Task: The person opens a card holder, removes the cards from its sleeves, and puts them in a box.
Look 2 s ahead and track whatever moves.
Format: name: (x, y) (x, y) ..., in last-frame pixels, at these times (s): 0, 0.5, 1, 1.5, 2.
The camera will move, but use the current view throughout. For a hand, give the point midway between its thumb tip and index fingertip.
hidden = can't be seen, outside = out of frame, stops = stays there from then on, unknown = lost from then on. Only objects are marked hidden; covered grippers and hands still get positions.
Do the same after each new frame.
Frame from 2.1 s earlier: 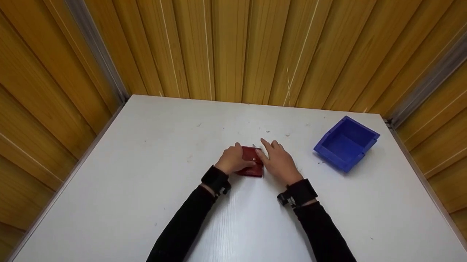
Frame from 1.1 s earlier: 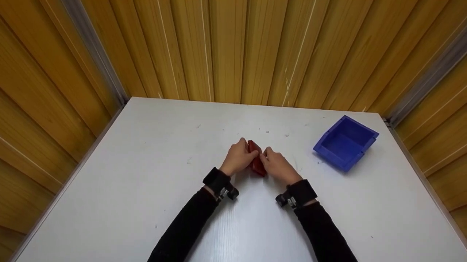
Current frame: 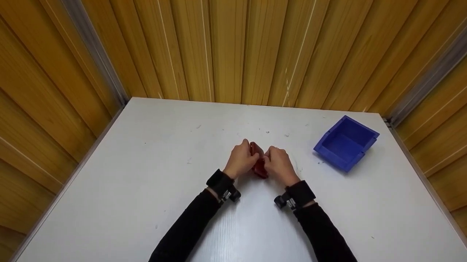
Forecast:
right hand: (269, 161) (284, 165) stops

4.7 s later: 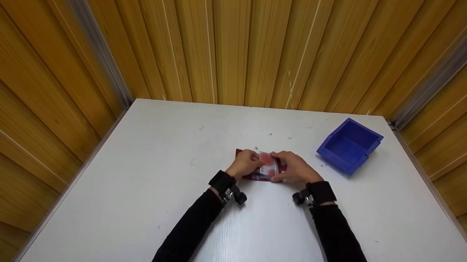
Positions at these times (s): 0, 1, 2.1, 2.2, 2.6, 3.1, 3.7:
white card with red circles: (267, 164) (249, 164) (255, 154) (258, 155) (263, 159) (267, 157) hidden
left hand: (266, 166) (247, 166) (255, 154) (257, 155) (264, 160) (265, 160) unknown
right hand: (274, 169) (275, 170) (274, 148) (272, 149) (270, 153) (276, 151) unknown

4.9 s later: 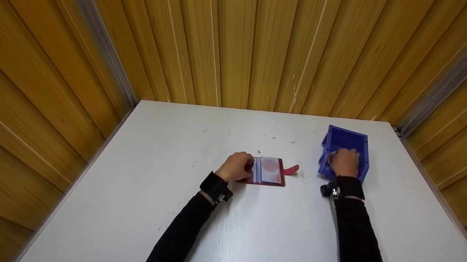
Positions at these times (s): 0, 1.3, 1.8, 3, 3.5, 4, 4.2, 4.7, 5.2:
left hand: (255, 172) (254, 173) (255, 172) (265, 171) (266, 170) (258, 169) (256, 168) (261, 164) (252, 171)
right hand: (339, 160) (305, 137) (274, 168) (272, 170) (274, 171) stops

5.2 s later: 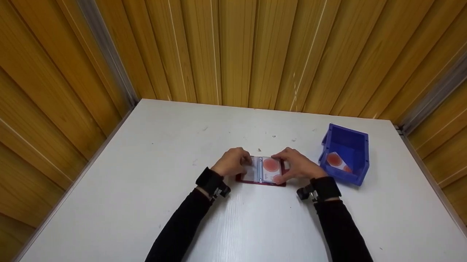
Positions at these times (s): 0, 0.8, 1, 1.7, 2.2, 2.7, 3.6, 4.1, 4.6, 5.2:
white card with red circles: (271, 170) (271, 169) (272, 169) (272, 168) (272, 168) (270, 168) (259, 167) (253, 159) (251, 147) (253, 148)
left hand: (252, 169) (268, 165) (270, 165) (272, 168) (272, 167) (269, 166) (259, 166) (252, 157) (250, 146) (253, 148)
right hand: (276, 171) (277, 172) (277, 173) (276, 172) (277, 172) (278, 173) (278, 173) (277, 172) (278, 173) (278, 154)

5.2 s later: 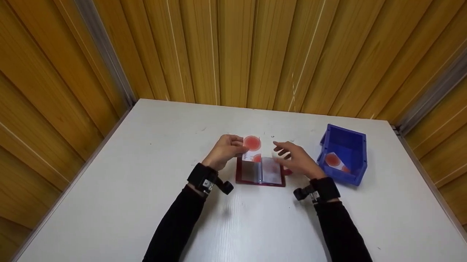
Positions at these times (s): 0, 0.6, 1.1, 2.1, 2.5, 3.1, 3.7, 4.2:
white card with red circles: (252, 148) (262, 157) (265, 157) (349, 141) (339, 150) hidden hidden hidden
left hand: (252, 148) (264, 156) (266, 157) (254, 172) stops
right hand: (277, 154) (273, 147) (277, 148) (367, 137) (357, 144) (335, 153) stops

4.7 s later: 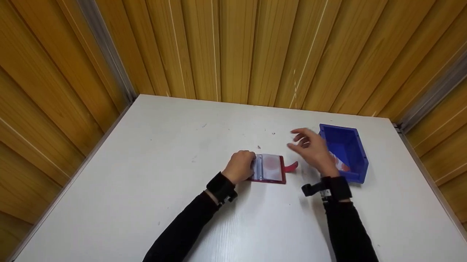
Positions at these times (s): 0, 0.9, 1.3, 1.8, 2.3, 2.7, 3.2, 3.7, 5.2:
white card with red circles: hidden hidden hidden (272, 169) (272, 169) (272, 169) (272, 167) (272, 166) (254, 165)
left hand: (255, 170) (255, 170) (255, 169) (254, 147) (257, 167) (256, 168) (269, 164) (272, 165) (252, 165)
right hand: (294, 141) (274, 163) (277, 155) (267, 160) (271, 165) (279, 168) stops

